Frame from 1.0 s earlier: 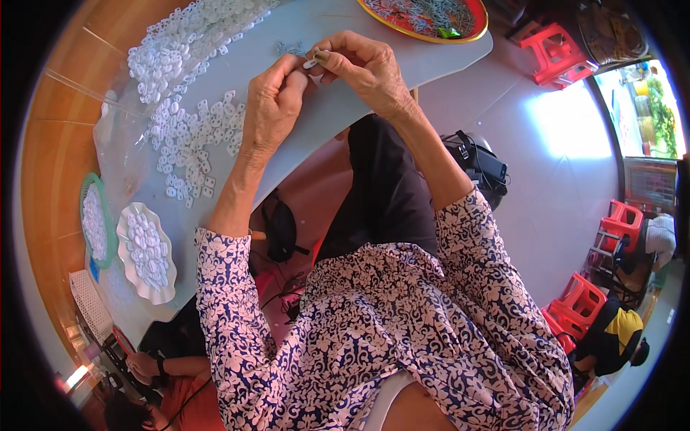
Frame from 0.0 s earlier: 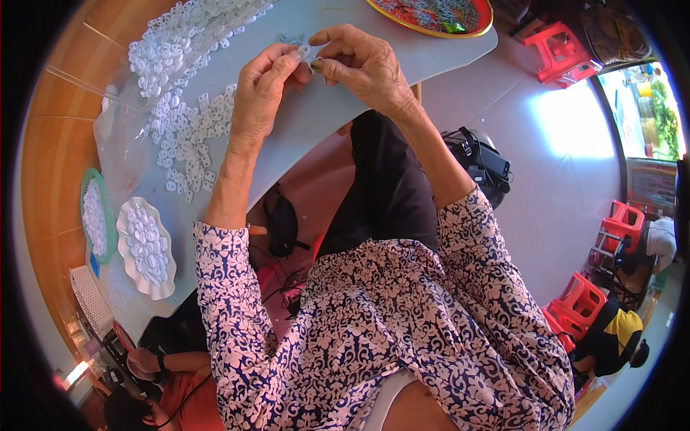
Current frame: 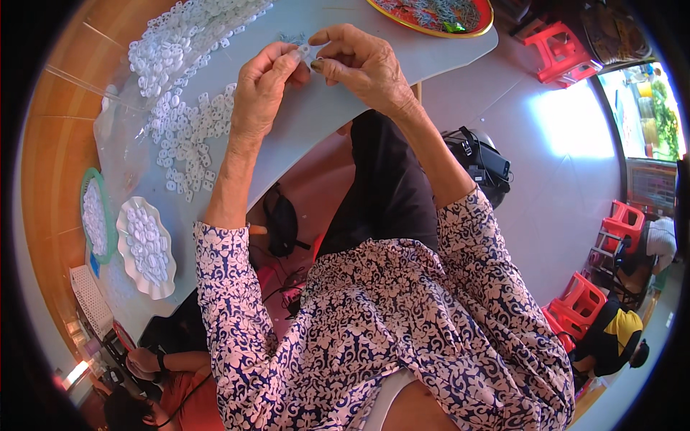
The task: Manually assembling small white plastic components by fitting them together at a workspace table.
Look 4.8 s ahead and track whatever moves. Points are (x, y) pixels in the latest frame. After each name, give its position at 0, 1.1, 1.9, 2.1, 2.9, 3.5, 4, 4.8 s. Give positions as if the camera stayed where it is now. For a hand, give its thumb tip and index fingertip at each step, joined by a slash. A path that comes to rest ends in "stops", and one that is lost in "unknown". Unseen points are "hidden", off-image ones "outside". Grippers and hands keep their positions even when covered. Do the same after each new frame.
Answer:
small white plastic component: (305, 52) (313, 54) (310, 52) (311, 52) (316, 59) (316, 65) (321, 69) (317, 61)
left hand: (293, 52)/(305, 58) (308, 56)/(312, 68) (297, 48)/(305, 63) (298, 48)/(305, 66) (305, 54)/(306, 65) (304, 58)/(305, 68) (308, 65)/(310, 72) (305, 58)/(307, 72)
right hand: (319, 62)/(315, 44) (326, 65)/(318, 43) (321, 67)/(316, 43) (321, 66)/(316, 42) (320, 69)/(314, 52) (314, 80)/(317, 56) (319, 81)/(324, 62) (319, 68)/(315, 58)

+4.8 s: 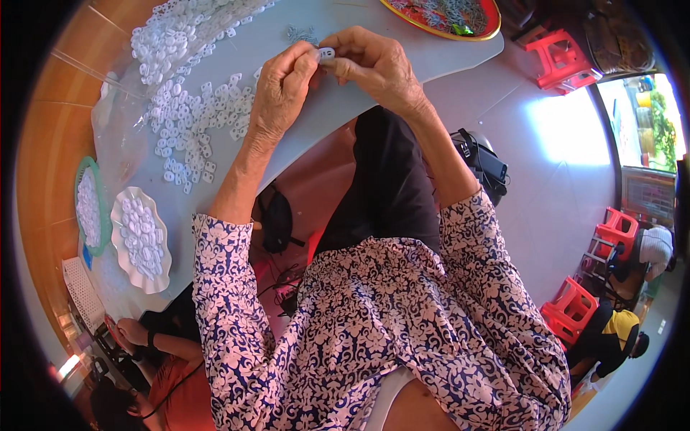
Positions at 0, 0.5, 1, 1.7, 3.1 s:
small white plastic component: hidden hidden hidden (242, 80) (315, 47)
left hand: (314, 50)/(314, 64) (324, 49)/(324, 65) (347, 74)/(338, 84) (359, 79)/(354, 84) (311, 50)/(322, 54)
right hand: (328, 61)/(324, 51) (334, 56)/(331, 47) outside (247, 79)/(240, 73) (333, 40)/(330, 42)

